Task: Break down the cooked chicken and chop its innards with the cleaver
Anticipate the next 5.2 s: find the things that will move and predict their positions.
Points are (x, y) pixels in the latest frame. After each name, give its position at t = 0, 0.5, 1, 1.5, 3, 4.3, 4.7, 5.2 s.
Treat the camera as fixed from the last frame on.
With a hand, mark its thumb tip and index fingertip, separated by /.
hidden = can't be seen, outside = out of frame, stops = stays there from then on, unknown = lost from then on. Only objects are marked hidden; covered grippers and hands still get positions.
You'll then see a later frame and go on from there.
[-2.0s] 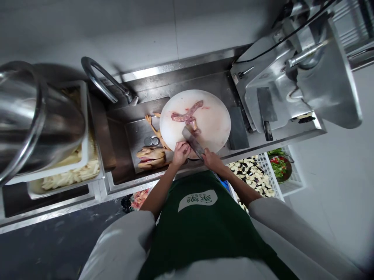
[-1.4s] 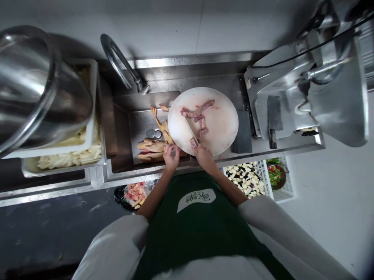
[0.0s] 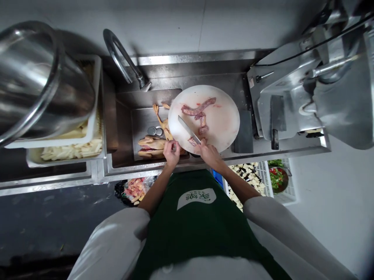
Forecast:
steel cleaver: (189, 131) (188, 128) (230, 120) (195, 138) (214, 117) hidden (209, 134) (208, 143)
reddish poultry chunk: (203, 131) (203, 131) (203, 132) (202, 131) (202, 131) (204, 143) (201, 138) (200, 140)
left hand: (177, 142)/(178, 144) (194, 145)/(195, 145) (206, 144)/(210, 140) (172, 132)/(172, 134) (189, 140)/(191, 137) (202, 147)/(206, 148) (202, 140)/(204, 140) (199, 145)/(201, 142)
right hand: (201, 147)/(202, 144) (197, 142)/(198, 139) (232, 135)/(231, 133) (208, 150)/(208, 150) (218, 130)/(218, 129) unknown

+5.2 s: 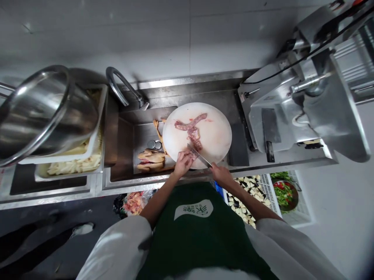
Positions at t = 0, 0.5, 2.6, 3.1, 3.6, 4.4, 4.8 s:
steel cleaver: (200, 156) (206, 156) (198, 151) (195, 150) (194, 147) (198, 149) (204, 152)
right hand: (211, 168)/(212, 167) (216, 168)/(217, 168) (207, 162)/(205, 157) (205, 161)/(202, 155) (205, 158)/(202, 153) (210, 159)/(212, 157) (216, 163)/(219, 162)

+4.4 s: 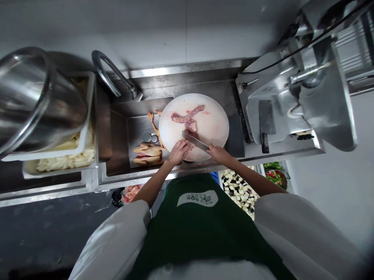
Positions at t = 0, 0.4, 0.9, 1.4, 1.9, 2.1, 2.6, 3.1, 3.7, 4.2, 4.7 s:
steel cleaver: (196, 142) (202, 145) (183, 138) (180, 133) (214, 126) (217, 128) (184, 147) (184, 140) (177, 134) (222, 126) (227, 137)
reddish poultry chunk: (190, 145) (185, 147) (183, 147) (182, 147) (194, 141) (193, 138) (194, 137) hidden hidden hidden hidden
left hand: (187, 150)/(191, 149) (186, 151)/(189, 151) (156, 159)/(157, 160) (180, 149)/(182, 148) (193, 142)/(197, 139) (193, 144)/(197, 143) (162, 137)/(163, 137) (165, 157)/(166, 154) (181, 152)/(183, 151) (193, 131)/(195, 130) (199, 133)/(197, 131)
right hand: (207, 152)/(209, 150) (214, 156)/(216, 154) (192, 152)/(193, 150) (189, 146)/(190, 143) (217, 139)/(218, 139) (220, 141)/(220, 141) (196, 159)/(197, 158) (192, 157)/(193, 154) (183, 147)/(185, 145) (223, 140)/(223, 140) (227, 152)/(227, 152)

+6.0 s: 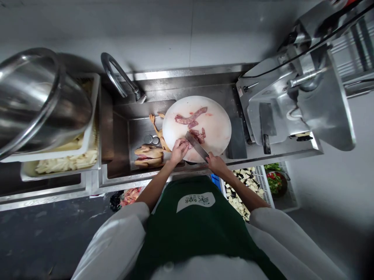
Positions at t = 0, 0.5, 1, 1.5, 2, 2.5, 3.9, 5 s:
steel cleaver: (197, 146) (195, 148) (192, 145) (187, 138) (190, 146) (189, 138) (198, 146) (190, 142)
left hand: (188, 147)/(189, 145) (188, 147)/(189, 147) (187, 146)/(188, 145) (185, 143)/(185, 143) (211, 124)/(215, 111) (212, 108)/(218, 85) (192, 153)/(192, 150) (190, 147)/(191, 149)
right hand: (206, 159)/(208, 158) (207, 161)/(208, 161) (202, 158)/(203, 157) (193, 153)/(195, 149) (193, 154)/(193, 149) (191, 153)/(191, 146) (206, 159)/(207, 158) (202, 155)/(203, 151)

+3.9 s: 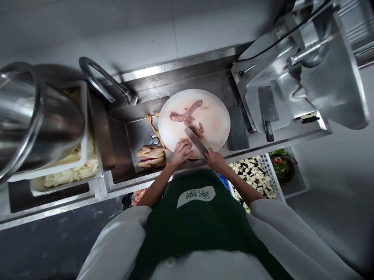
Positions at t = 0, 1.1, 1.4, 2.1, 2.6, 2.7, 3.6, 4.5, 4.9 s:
steel cleaver: (196, 142) (188, 139) (190, 138) (201, 140) (194, 138) (195, 138) (195, 143) (188, 143) (184, 144)
pink poultry neck segment: (189, 148) (187, 144) (186, 142) (191, 137) (189, 141) (189, 141) (181, 143) stops
left hand: (191, 150)/(192, 147) (188, 144)/(190, 146) (187, 143)/(189, 142) (192, 138)/(193, 137) (192, 141)/(193, 141) (192, 140)/(194, 141) (182, 146)/(186, 146) (182, 145)/(184, 144) (181, 145)/(183, 144)
right hand: (206, 154)/(208, 153) (201, 150)/(202, 146) (203, 148)/(205, 146) (211, 150)/(212, 149) (205, 152)/(207, 153) (205, 152)/(207, 152) (207, 156)/(209, 156) (202, 155)/(204, 155) (201, 157)/(199, 154)

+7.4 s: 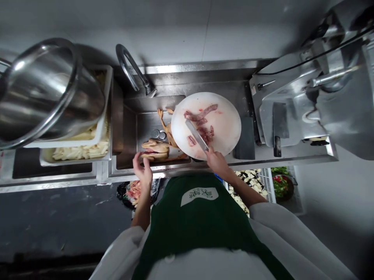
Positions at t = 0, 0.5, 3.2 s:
steel cleaver: (197, 135) (188, 131) (199, 137)
left hand: (146, 157)/(142, 151) (172, 151)/(173, 152) (182, 136)/(182, 137)
right hand: (207, 153)/(208, 151) (198, 146)/(198, 144) (204, 154)/(206, 149)

